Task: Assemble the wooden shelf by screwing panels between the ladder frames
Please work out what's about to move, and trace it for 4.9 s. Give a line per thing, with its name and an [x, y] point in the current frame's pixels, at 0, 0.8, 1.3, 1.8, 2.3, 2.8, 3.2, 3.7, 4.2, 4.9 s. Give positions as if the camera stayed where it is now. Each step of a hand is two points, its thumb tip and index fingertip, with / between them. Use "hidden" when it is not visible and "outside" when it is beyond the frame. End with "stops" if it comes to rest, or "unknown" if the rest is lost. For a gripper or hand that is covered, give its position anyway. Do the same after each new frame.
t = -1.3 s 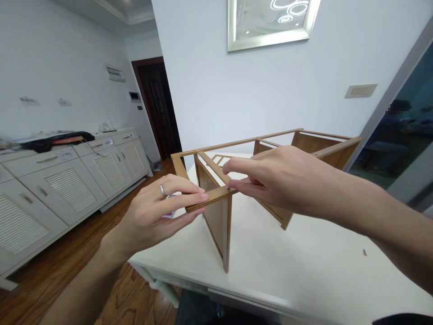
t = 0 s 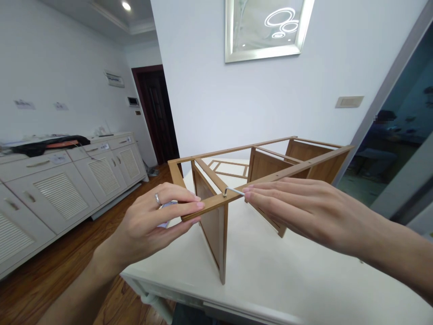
wooden shelf assembly with three panels: [256, 182] [254, 181] [254, 182] [255, 192] [256, 185] [257, 187] [257, 189] [258, 183] stops
small metal hex key: [235, 190] [227, 197] [224, 191] [221, 186] [219, 182] [227, 182] [231, 186] [235, 195] [226, 198] [206, 195]
right hand: [271, 204]/[247, 201] [253, 223]/[229, 220] [208, 199]/[206, 205] [204, 188]/[196, 202] [207, 175]/[211, 184] [233, 177]/[230, 182] [238, 185]/[253, 190] [258, 210]/[255, 214] [233, 232]/[230, 229] [208, 201]/[214, 210]

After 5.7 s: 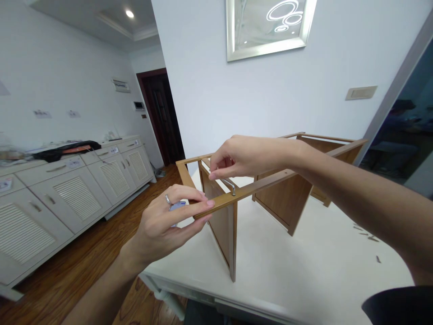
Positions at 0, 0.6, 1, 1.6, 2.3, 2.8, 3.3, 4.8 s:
wooden shelf assembly with three panels: [264, 183] [268, 186] [268, 183] [268, 179] [267, 179] [267, 185] [269, 182] [259, 193]
small metal hex key: [229, 181] [238, 182] [247, 186] [241, 193] hidden hidden hidden hidden
left hand: [205, 212]/[216, 204] [203, 213]/[216, 203] [203, 213]/[215, 205] [204, 212]/[215, 204] [203, 209]/[213, 203] [205, 211]/[207, 206] [206, 211]/[203, 206] [205, 213]/[205, 209]
right hand: [213, 177]/[221, 183] [244, 175]/[253, 184] [264, 185]/[270, 191] [264, 223]/[251, 210] [223, 199]/[228, 204] [208, 202]/[228, 197] [204, 192]/[216, 191] [200, 200]/[235, 188]

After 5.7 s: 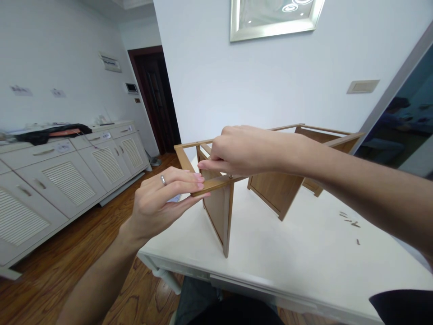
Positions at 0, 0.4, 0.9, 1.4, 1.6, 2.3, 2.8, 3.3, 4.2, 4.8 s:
wooden shelf assembly with three panels: [260, 176] [263, 179] [264, 179] [258, 178] [254, 177] [246, 171] [246, 172] [257, 170] [261, 169] [261, 167]
small metal hex key: [226, 174] [226, 174] [225, 174] [224, 174] [224, 174] [283, 199] [334, 221] [321, 228] hidden hidden
left hand: [203, 195]/[203, 190] [204, 195]/[204, 190] [203, 196]/[204, 189] [204, 195]/[204, 190] [204, 195]/[204, 188] [207, 194]/[205, 184] [215, 185]/[233, 175] [210, 180]/[232, 174] [218, 147]/[217, 139] [197, 118]/[192, 119]
right hand: [201, 163]/[216, 160] [208, 158]/[218, 159] [216, 160]/[227, 171] [220, 161]/[223, 171] [218, 159]/[225, 170] [261, 149]/[254, 155] [330, 208]/[322, 208] [318, 226]/[306, 221] [291, 191]/[296, 194] [298, 175]/[306, 185]

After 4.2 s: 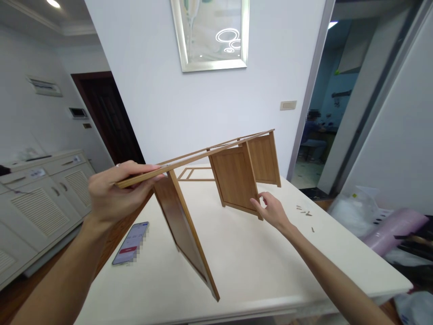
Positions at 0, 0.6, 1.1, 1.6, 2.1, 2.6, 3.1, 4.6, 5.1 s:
wooden shelf assembly with three panels: [218, 185] [217, 183] [219, 180] [222, 183] [226, 189] [226, 189] [219, 190] hidden [221, 193]
left hand: [163, 175]/[159, 169] [139, 148]/[135, 149] [144, 152]/[140, 159] [145, 159]/[146, 167] [158, 164]/[160, 170] [161, 164]/[160, 166] [157, 205]/[156, 198] unknown
right hand: [252, 198]/[257, 200] [254, 183]/[261, 190] [251, 181]/[258, 189] [236, 178]/[242, 183] [230, 178]/[234, 183] [227, 178]/[232, 182] [220, 180]/[225, 182] [217, 156]/[219, 156] unknown

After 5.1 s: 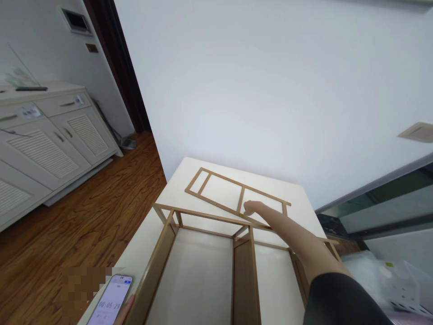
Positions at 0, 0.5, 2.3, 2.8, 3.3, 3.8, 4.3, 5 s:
wooden ladder frame: [241, 199] [240, 197] [295, 261] outside hidden outside outside outside

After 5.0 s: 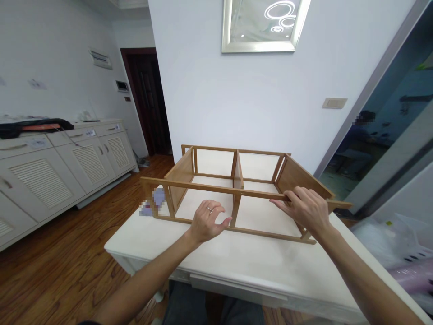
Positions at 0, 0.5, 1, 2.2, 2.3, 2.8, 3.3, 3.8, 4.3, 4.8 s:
wooden ladder frame: [235, 210] [236, 208] [236, 208] [237, 207] [236, 207] [239, 207] [246, 232] [236, 282] [237, 285] [239, 274]
left hand: [229, 215]/[225, 211] [241, 205]/[236, 203] [241, 203]/[236, 203] [236, 206]/[234, 211] [236, 206]/[234, 211] [231, 190]/[230, 193] [227, 221]/[226, 229] [218, 312]/[215, 308] outside outside
right hand: [272, 197]/[288, 199] [282, 198]/[286, 196] [270, 216]/[272, 218] [269, 215]/[267, 215] [269, 215]/[267, 216] [279, 201]/[265, 199] [291, 224]/[287, 240] [294, 320]/outside outside outside

